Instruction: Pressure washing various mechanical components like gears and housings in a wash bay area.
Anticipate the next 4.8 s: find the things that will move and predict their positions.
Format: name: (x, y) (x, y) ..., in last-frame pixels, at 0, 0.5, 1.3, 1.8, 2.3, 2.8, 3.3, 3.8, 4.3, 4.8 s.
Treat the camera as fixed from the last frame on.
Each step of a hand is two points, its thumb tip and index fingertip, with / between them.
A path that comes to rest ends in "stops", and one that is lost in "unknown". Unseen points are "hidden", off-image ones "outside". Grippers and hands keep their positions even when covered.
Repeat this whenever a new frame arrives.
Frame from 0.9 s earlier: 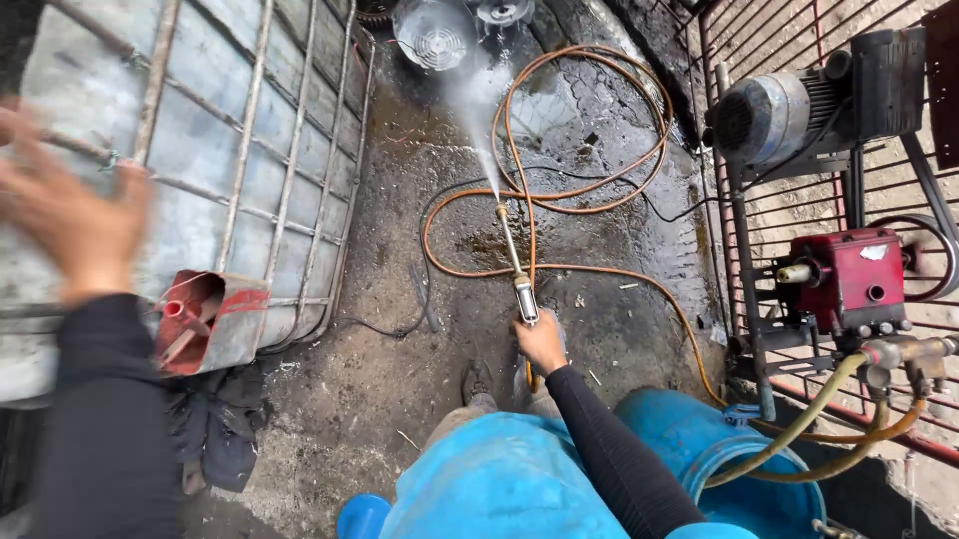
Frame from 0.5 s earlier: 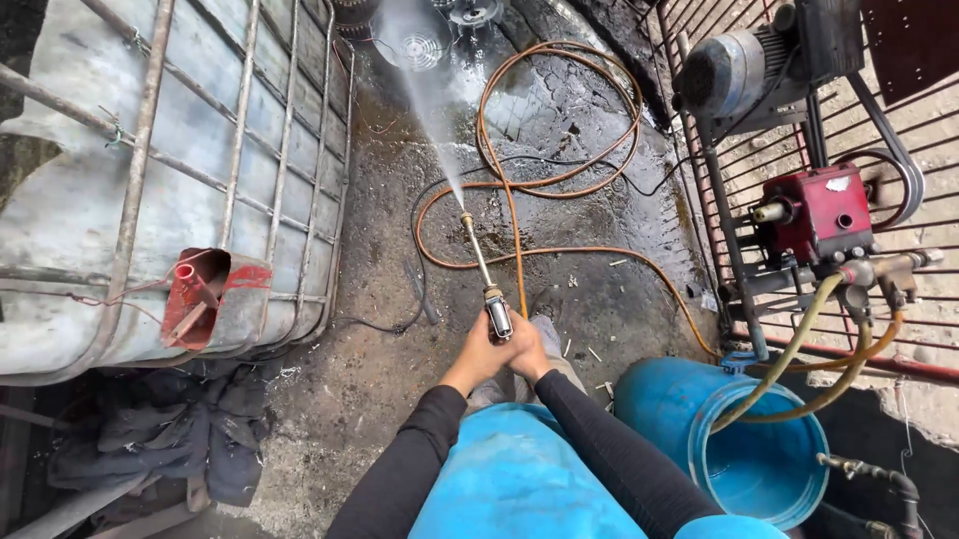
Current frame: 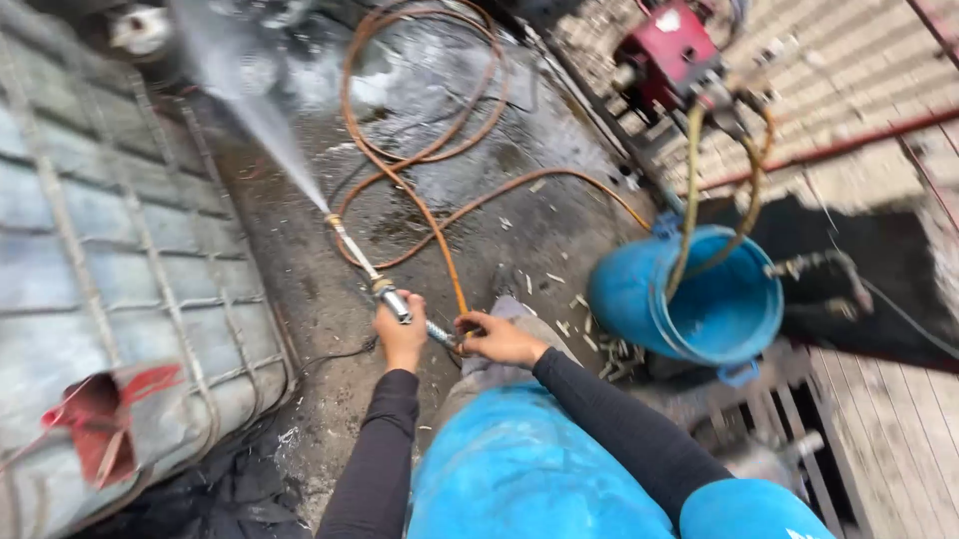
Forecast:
metal pressure washer spray gun: (381, 287) (375, 319) (426, 326) (431, 330) (427, 336) (425, 346) (452, 308) (420, 240) (375, 201) (298, 180)
small metal water tap handle: (790, 266) (790, 266) (771, 283) (794, 270) (780, 275) (789, 270) (789, 270) hidden hidden hidden
left hand: (415, 297)/(412, 298) (408, 332)/(399, 330) (453, 336)/(446, 339) (458, 342)/(452, 341) (453, 346)/(448, 349) (454, 359)/(448, 358) (484, 319)/(475, 318) (455, 249)/(451, 255) (152, 279)/(136, 268) outside
right hand: (467, 346)/(458, 322) (690, 319)/(691, 314) (763, 297)/(758, 302) (771, 276)/(763, 283) (757, 282)/(767, 274) (777, 291)/(787, 288) (617, 327)/(603, 315) (462, 292)/(446, 248) (420, 219)/(411, 202) (358, 189)/(343, 176)

